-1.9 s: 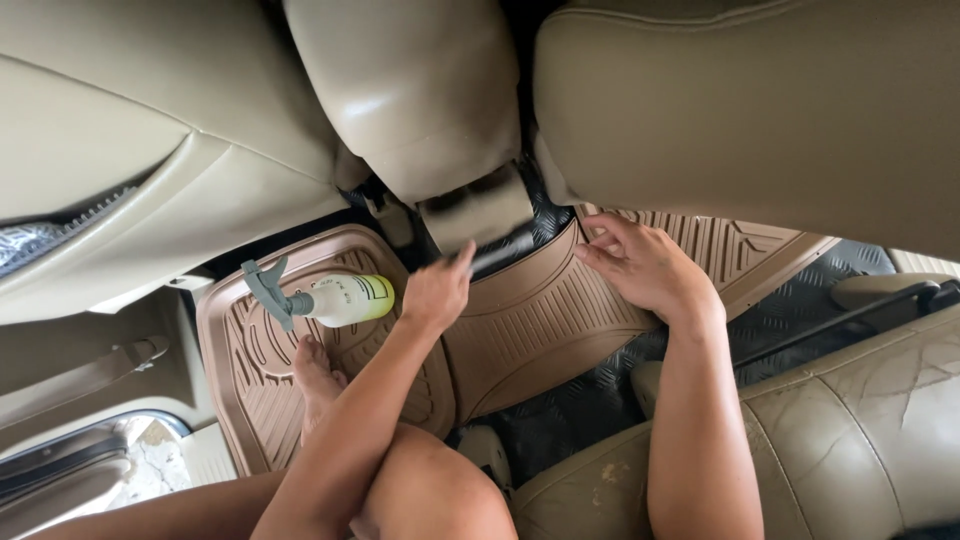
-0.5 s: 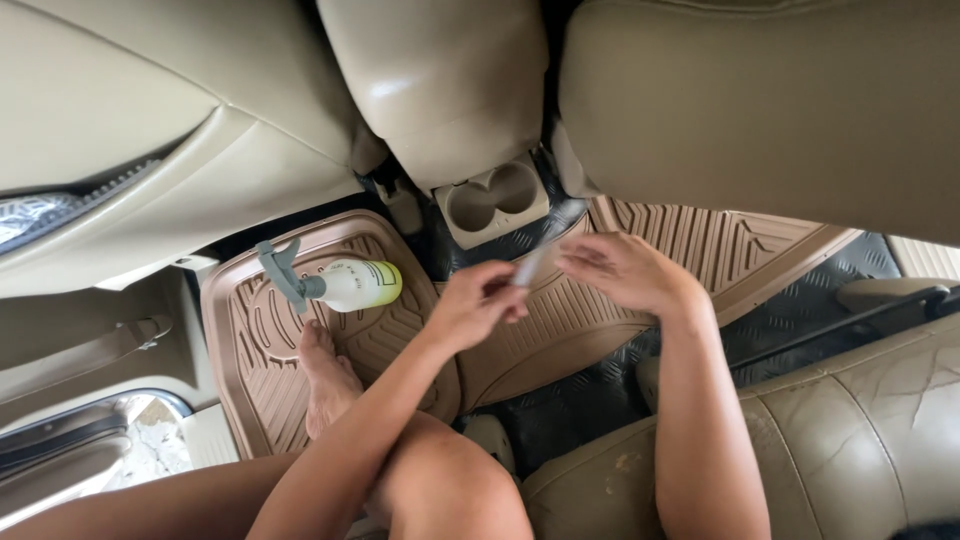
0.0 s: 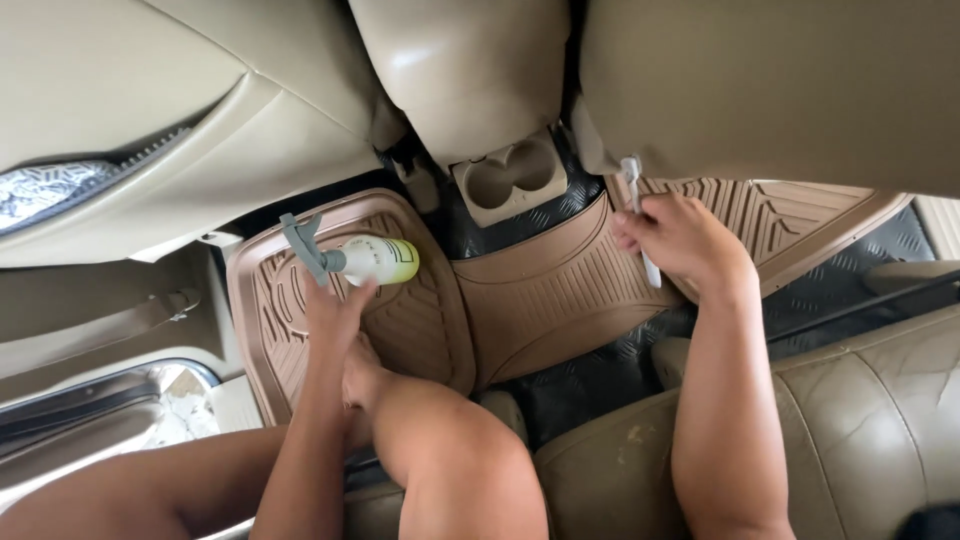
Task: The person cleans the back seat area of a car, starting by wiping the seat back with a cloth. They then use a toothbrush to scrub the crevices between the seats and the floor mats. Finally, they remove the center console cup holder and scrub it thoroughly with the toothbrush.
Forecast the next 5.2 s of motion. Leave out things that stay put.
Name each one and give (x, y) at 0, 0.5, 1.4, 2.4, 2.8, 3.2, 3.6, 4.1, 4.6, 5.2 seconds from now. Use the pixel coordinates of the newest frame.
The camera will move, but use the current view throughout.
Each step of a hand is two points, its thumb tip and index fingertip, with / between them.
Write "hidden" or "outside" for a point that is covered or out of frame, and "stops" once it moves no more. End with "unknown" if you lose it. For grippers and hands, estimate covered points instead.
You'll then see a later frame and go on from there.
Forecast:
white toothbrush: (641, 222) (636, 196) (639, 194) (627, 202) (591, 232) (578, 226) (520, 201) (512, 185) (502, 176) (486, 204)
spray bottle with grey trigger: (362, 260) (397, 272) (365, 318) (320, 258) (335, 245) stops
left hand: (382, 274)/(308, 256) (410, 253)/(381, 202) (412, 299)/(411, 284) (305, 242)/(267, 221) (328, 244)/(293, 234) (524, 285)/(513, 228) (499, 265)/(513, 216) (492, 211)/(506, 202) (482, 200)/(494, 190) (458, 241)/(471, 221)
right hand: (616, 215)/(622, 244) (623, 211)/(621, 228) (627, 211)/(620, 219) (605, 193)/(597, 194) (565, 225)/(566, 233) (558, 217)/(553, 228) (566, 222)/(568, 221) (570, 234)/(577, 222) (574, 232)/(577, 217) (579, 227)/(581, 212)

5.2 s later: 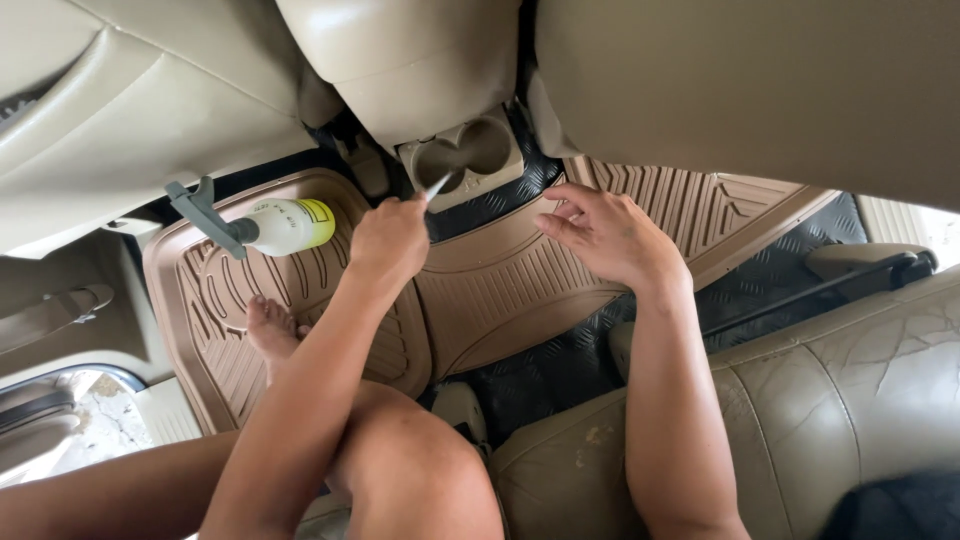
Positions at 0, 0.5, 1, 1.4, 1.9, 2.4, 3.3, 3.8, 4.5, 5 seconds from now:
white toothbrush: (438, 186) (318, 296) (325, 291) (339, 290) (339, 286) (330, 287) (316, 219) (318, 247) (300, 294) (252, 287)
beige double cup holder: (462, 158) (462, 158) (471, 159) (469, 157) (459, 159) (459, 175) (438, 196) (367, 209) (380, 203) (386, 213)
left hand: (408, 228)/(423, 205) (289, 367)/(297, 313) (307, 354)/(309, 313) (317, 354)/(322, 315) (319, 351)/(319, 309) (312, 352)/(308, 312) (197, 298)/(262, 232) (221, 341)/(288, 259) (186, 423)/(250, 332) (129, 397)/(183, 311)
right hand: (538, 216)/(540, 197) (503, 146)/(529, 131) (523, 151)/(530, 153) (512, 149)/(524, 145) (507, 146)/(518, 145) (506, 163)/(512, 173) (504, 201)/(508, 159) (439, 243)/(481, 160) (467, 228)/(494, 183) (485, 232)/(496, 176)

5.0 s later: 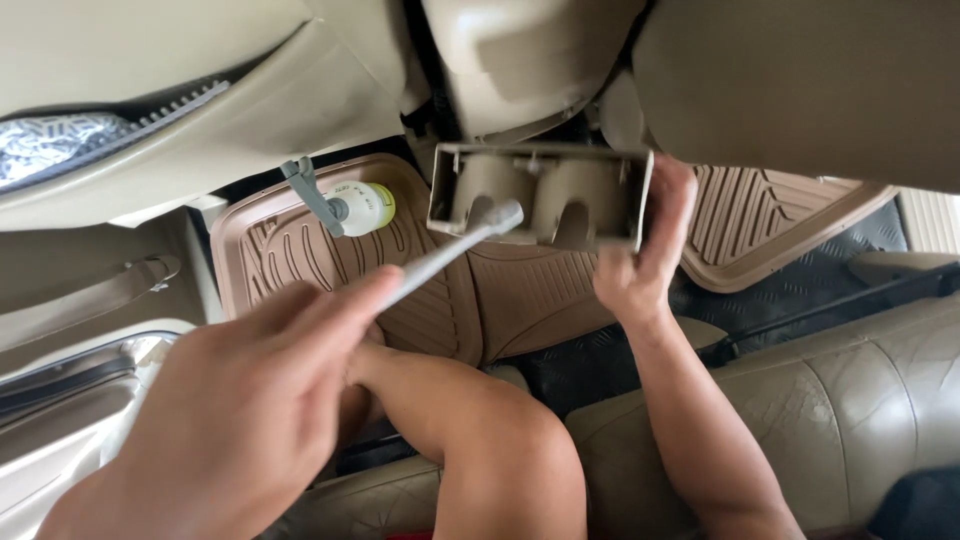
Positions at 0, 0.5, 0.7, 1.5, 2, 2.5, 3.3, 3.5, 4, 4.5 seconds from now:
white toothbrush: (447, 253) (421, 247) (468, 271) (501, 250) (446, 214) (522, 253) (522, 228) (532, 231) stops
beige double cup holder: (540, 195) (520, 208) (530, 205) (574, 178) (579, 167) (591, 162) (553, 156) (555, 156) (552, 158) (560, 150)
left hand: (347, 343)/(392, 271) (352, 339)/(394, 266) (435, 366)/(448, 279) (444, 372)/(479, 270) (417, 337)/(422, 234) (451, 370)/(488, 292) (435, 279)/(474, 234) (423, 303)/(489, 249) (431, 313)/(483, 257) (427, 305)/(497, 239)
right hand: (618, 217)/(639, 167) (588, 213)/(604, 133) (599, 232)/(611, 167) (631, 248)/(672, 224) (639, 235)/(686, 203) (656, 213)/(697, 176) (628, 187)/(604, 173) (619, 180)/(598, 178) (615, 183)/(600, 180) (623, 181)/(612, 171)

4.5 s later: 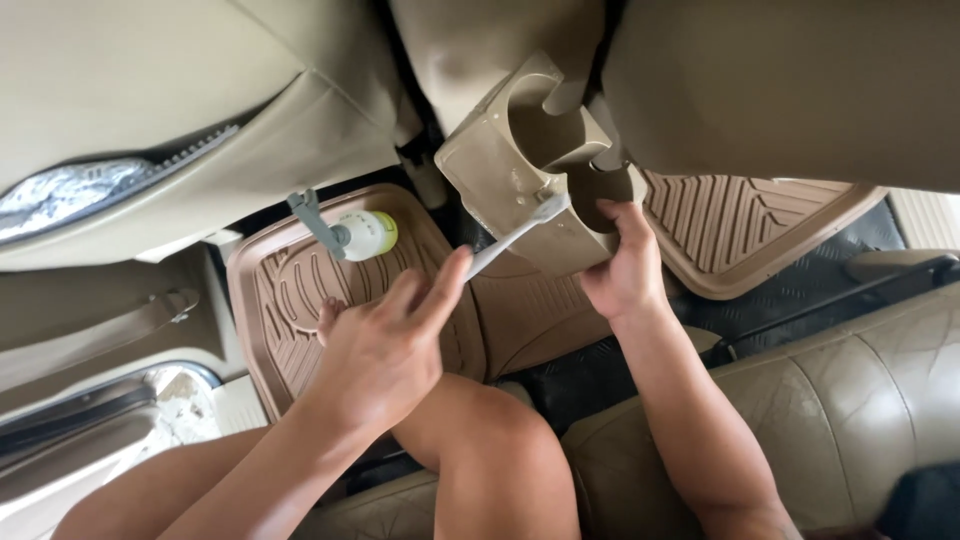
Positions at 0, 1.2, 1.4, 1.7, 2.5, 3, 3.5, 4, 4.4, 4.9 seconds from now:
white toothbrush: (510, 240) (536, 268) (471, 184) (478, 187) (528, 261) (486, 225) (497, 261) (455, 212) (452, 263) (496, 189)
beige double cup holder: (537, 168) (534, 172) (533, 164) (534, 167) (531, 176) (549, 175) (554, 175) (552, 175) (575, 183) (569, 174)
left hand: (417, 312)/(475, 248) (416, 273)/(441, 220) (405, 263)/(441, 202) (403, 264)/(441, 209) (437, 329)/(496, 262) (400, 292)/(446, 242) (401, 309)/(462, 270) (388, 274)/(421, 230) (414, 308)/(431, 290) (482, 231)/(498, 209)
right hand: (596, 192)/(587, 184) (600, 204)/(586, 207) (591, 189)/(568, 205) (588, 191)/(564, 208) (586, 207)/(558, 211) (589, 206)/(561, 209) (593, 206)/(570, 207) (594, 207)/(574, 209) (608, 224)/(546, 187) (613, 210)/(571, 186)

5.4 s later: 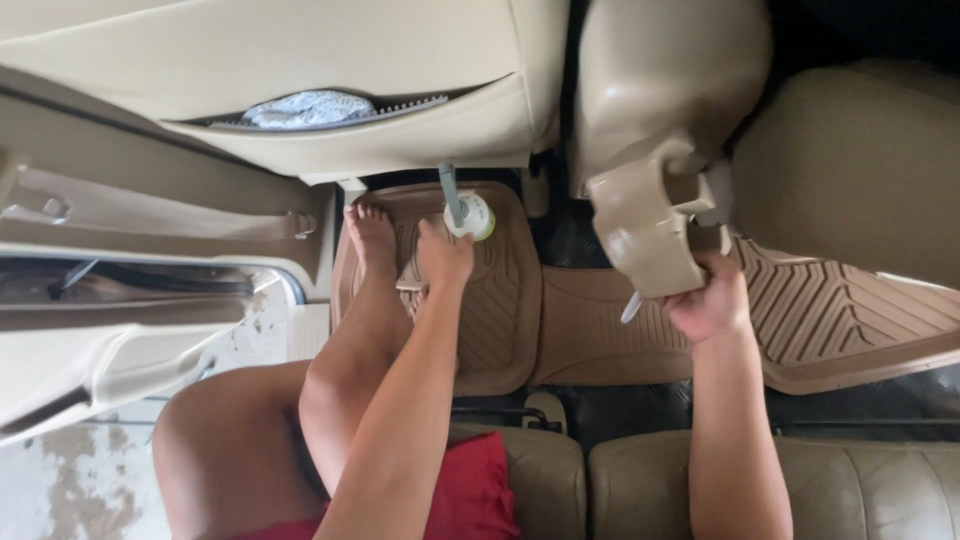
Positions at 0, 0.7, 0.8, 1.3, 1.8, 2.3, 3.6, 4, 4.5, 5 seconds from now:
white toothbrush: (633, 306) (663, 314) (660, 311) (667, 302) (660, 300) (697, 202) (712, 182) (701, 188) (594, 218) (530, 205)
spray bottle with grey trigger: (465, 214) (495, 253) (511, 296) (491, 349) (511, 344) (492, 322) (453, 293) stops
beige double cup holder: (657, 219) (644, 240) (638, 235) (653, 222) (632, 231) (642, 243) (650, 259) (658, 250) (579, 290) (589, 267)
left hand: (469, 237)/(421, 223) (380, 188)/(381, 195) (517, 259)/(506, 212) (515, 320)/(530, 294) (579, 352)/(599, 325) (540, 317)/(550, 287) (456, 274)/(402, 265) (368, 193)/(315, 176) (537, 245)/(545, 244) (533, 245)/(544, 259)
right hand: (693, 249)/(680, 233) (679, 245)/(672, 249) (675, 245)/(668, 249) (688, 242)/(679, 241) (670, 241)/(684, 226) (676, 268)/(690, 224) (698, 265)/(698, 206) (710, 263)/(706, 241) (623, 271)/(609, 269) (650, 232)/(647, 212)

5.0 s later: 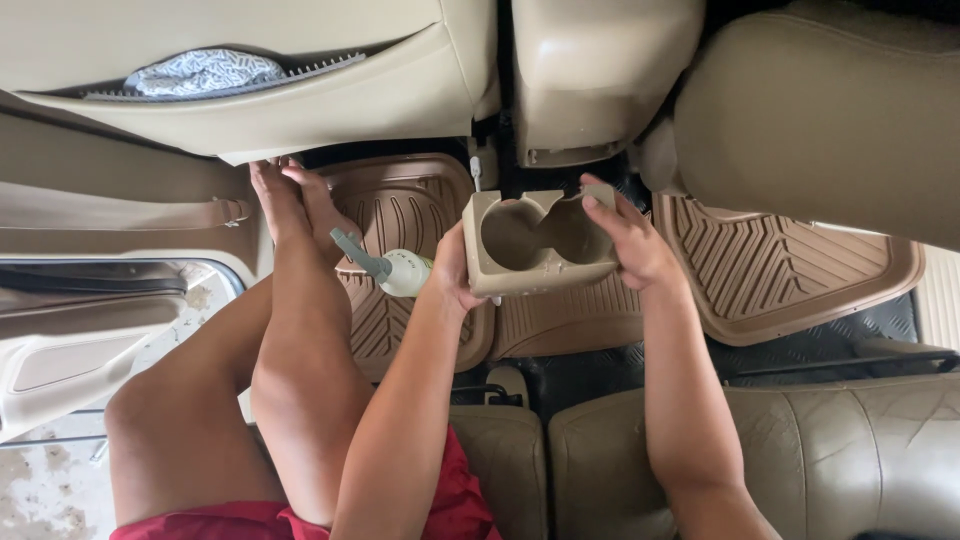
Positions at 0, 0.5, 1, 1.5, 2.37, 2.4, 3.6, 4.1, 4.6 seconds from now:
white toothbrush: (477, 177) (476, 167) (535, 203) (540, 177) (570, 212) (559, 192) (597, 215) (586, 190) (568, 235)
beige double cup holder: (542, 239) (524, 206) (581, 185) (601, 177) (588, 185) (585, 185) (583, 187) (575, 188) (567, 198)
left hand: (483, 219)/(495, 233) (487, 205)/(502, 228) (526, 232)/(531, 210) (509, 209)/(525, 184) (532, 233)/(549, 223) (526, 225)/(539, 213) (561, 242)/(579, 235) (540, 225)/(570, 212) (533, 227)/(528, 251)
right hand: (600, 199)/(596, 178) (491, 301)/(536, 203) (537, 241)/(597, 186) (589, 238)/(631, 181) (578, 236)/(621, 185) (578, 236)/(621, 186) (569, 242)/(613, 191) (568, 241)/(607, 192) (565, 253)/(598, 197)

